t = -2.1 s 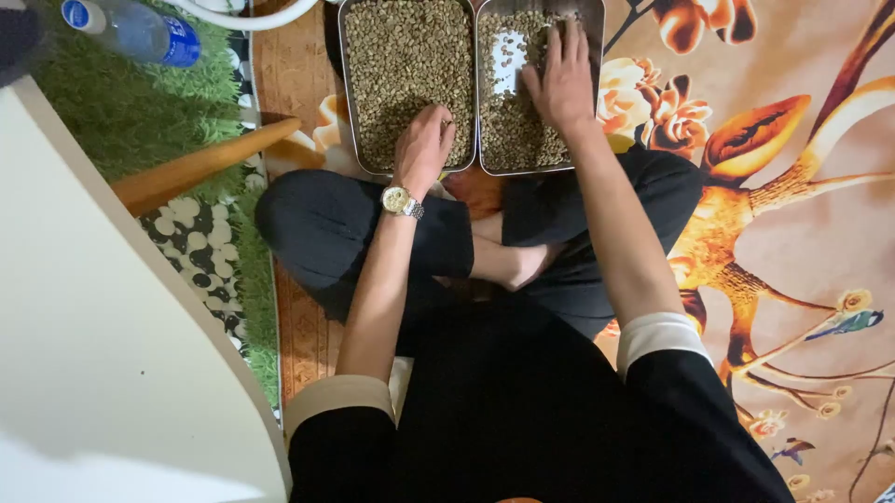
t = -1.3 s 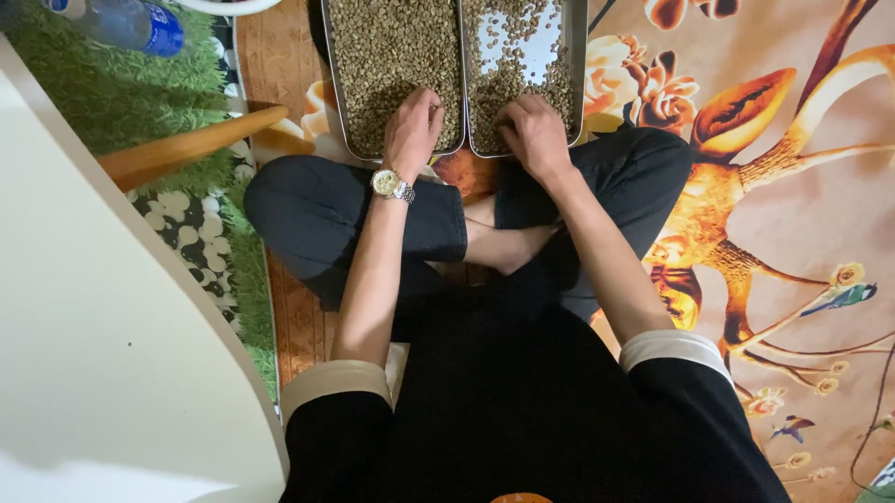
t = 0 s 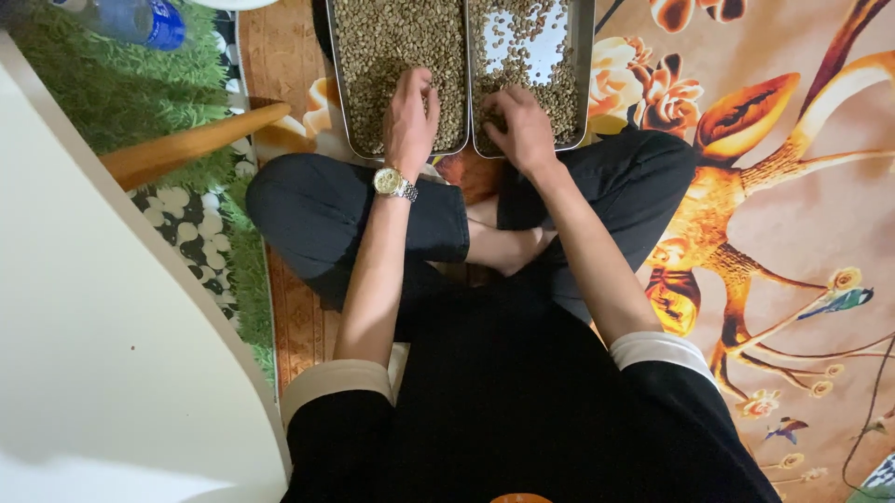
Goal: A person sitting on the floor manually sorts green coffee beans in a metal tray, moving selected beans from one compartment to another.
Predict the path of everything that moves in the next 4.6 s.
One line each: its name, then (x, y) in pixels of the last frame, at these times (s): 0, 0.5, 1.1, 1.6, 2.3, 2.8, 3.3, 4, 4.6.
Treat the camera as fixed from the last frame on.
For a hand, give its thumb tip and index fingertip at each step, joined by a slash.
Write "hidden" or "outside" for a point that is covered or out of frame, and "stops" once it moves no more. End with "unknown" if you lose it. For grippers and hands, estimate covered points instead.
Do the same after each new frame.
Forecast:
left hand: (431, 91)/(428, 78) (436, 96)/(435, 85) (435, 92)/(432, 79) (426, 89)/(425, 78) (491, 102)/(487, 100) (544, 130)/(566, 103) (551, 134)/(572, 99) (551, 122)/(563, 104) (549, 122)/(550, 102)
right hand: (493, 129)/(487, 104) (488, 121)/(483, 103) (471, 112)/(467, 101) (526, 118)/(524, 99) (554, 135)/(559, 117) (578, 136)/(582, 102) (589, 135)/(592, 98) (600, 122)/(591, 98) (588, 122)/(580, 103)

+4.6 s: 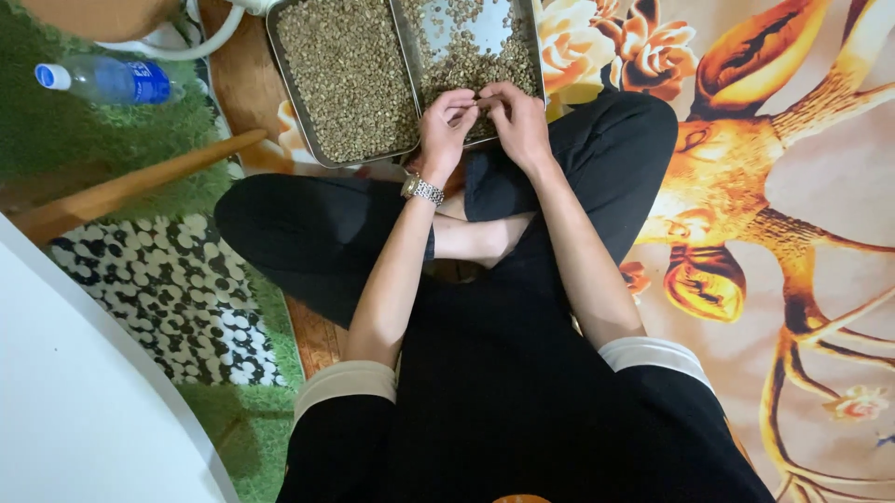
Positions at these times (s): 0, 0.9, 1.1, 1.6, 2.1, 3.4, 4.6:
green coffee bean: (478, 96) (469, 116) (427, 109) hidden hidden hidden hidden
left hand: (477, 113)/(473, 93) (466, 112)/(463, 100) (434, 114)/(426, 98) (354, 108)/(350, 98) (352, 110)/(353, 93) (359, 108)/(361, 97) (361, 109)/(365, 98)
right hand: (499, 109)/(486, 92) (472, 125)/(472, 110) (476, 125)/(475, 112) (480, 110)/(478, 107) (511, 109)/(507, 93) (510, 111)/(499, 87) (512, 108)/(501, 95)

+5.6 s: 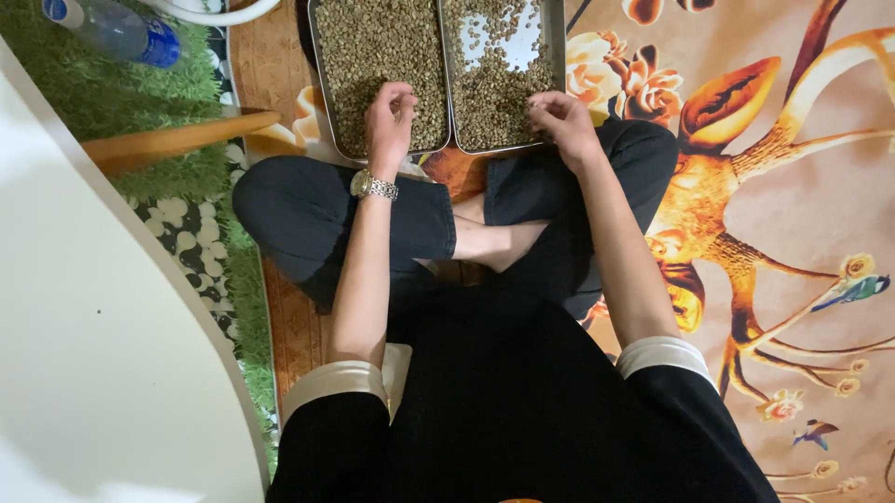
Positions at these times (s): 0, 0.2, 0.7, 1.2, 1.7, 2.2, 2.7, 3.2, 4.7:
small handful of green coffee beans: (531, 108) (524, 112) (488, 126) (443, 115) (439, 104) hidden hidden hidden hidden
left hand: (411, 101)/(412, 89) (412, 98)/(413, 88) (444, 119)/(442, 109) (451, 124)/(428, 100) (452, 112)/(434, 85) (423, 101)/(421, 91) stops
right hand: (531, 113)/(529, 101) (536, 106)/(525, 99) (499, 106)/(476, 104) (467, 87)/(434, 94) (478, 75)/(438, 76) (524, 73)/(485, 72) (558, 86)/(545, 85) (496, 133)/(491, 119) (500, 119)/(496, 119)

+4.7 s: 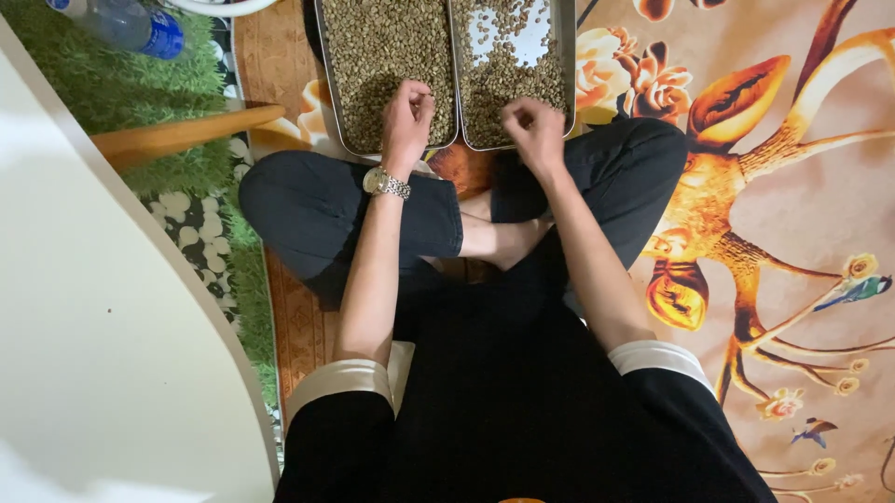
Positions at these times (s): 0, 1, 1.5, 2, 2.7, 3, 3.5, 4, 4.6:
left hand: (429, 100)/(429, 93) (424, 97)/(424, 90) (425, 99)/(424, 91) (425, 99)/(425, 93) (426, 98)/(426, 92) (423, 97)/(424, 92) (412, 81)/(414, 83) (442, 121)/(440, 105) (490, 99)/(489, 94)
right hand: (507, 117)/(503, 116) (477, 120)/(469, 103) (478, 117)/(474, 107) (479, 118)/(474, 104) (475, 116)/(474, 106) (472, 117)/(471, 109) (471, 95)/(469, 91) (543, 113)/(541, 113) (571, 125)/(572, 120)

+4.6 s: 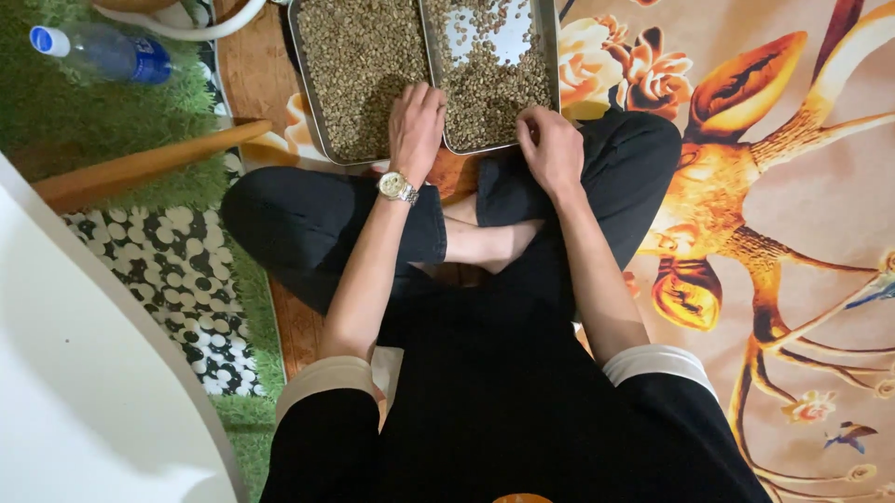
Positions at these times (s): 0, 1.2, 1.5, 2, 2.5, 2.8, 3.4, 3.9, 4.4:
left hand: (444, 104)/(442, 100) (454, 94)/(457, 94) (451, 104)/(457, 95) (448, 110)/(456, 96) (442, 114)/(448, 104) (409, 115)/(411, 105) (399, 115)/(391, 103) (391, 112)/(388, 109) (392, 111)/(388, 108)
right hand: (522, 127)/(524, 122) (544, 127)/(543, 124) (544, 128)/(543, 124) (540, 127)/(539, 123) (531, 131)/(532, 124) (517, 132)/(519, 127) (495, 139)/(502, 138) (485, 143)/(480, 109) (486, 135)/(486, 127)

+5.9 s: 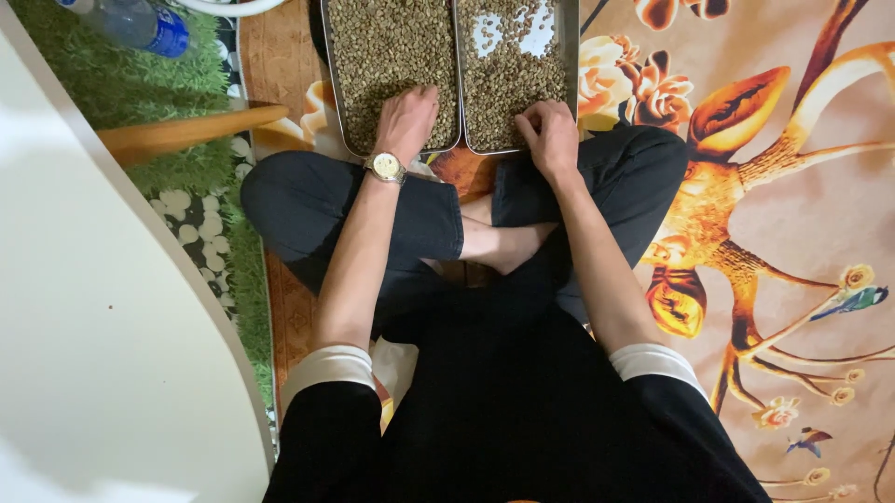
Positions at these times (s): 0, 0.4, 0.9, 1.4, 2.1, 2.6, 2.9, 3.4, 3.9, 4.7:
left hand: (431, 103)/(428, 100) (419, 97)/(423, 88) (430, 106)/(427, 95) (430, 106)/(429, 95) (429, 106)/(434, 94) (427, 105)/(433, 88) (420, 101)/(424, 87) stops
right hand: (519, 121)/(527, 123) (466, 115)/(464, 124) (523, 123)/(525, 109) (513, 126)/(512, 113) (513, 126)/(511, 116) (512, 112)/(513, 103) (467, 80)/(470, 77) (526, 106)/(533, 81) (529, 115)/(537, 94) (523, 103)/(528, 99)

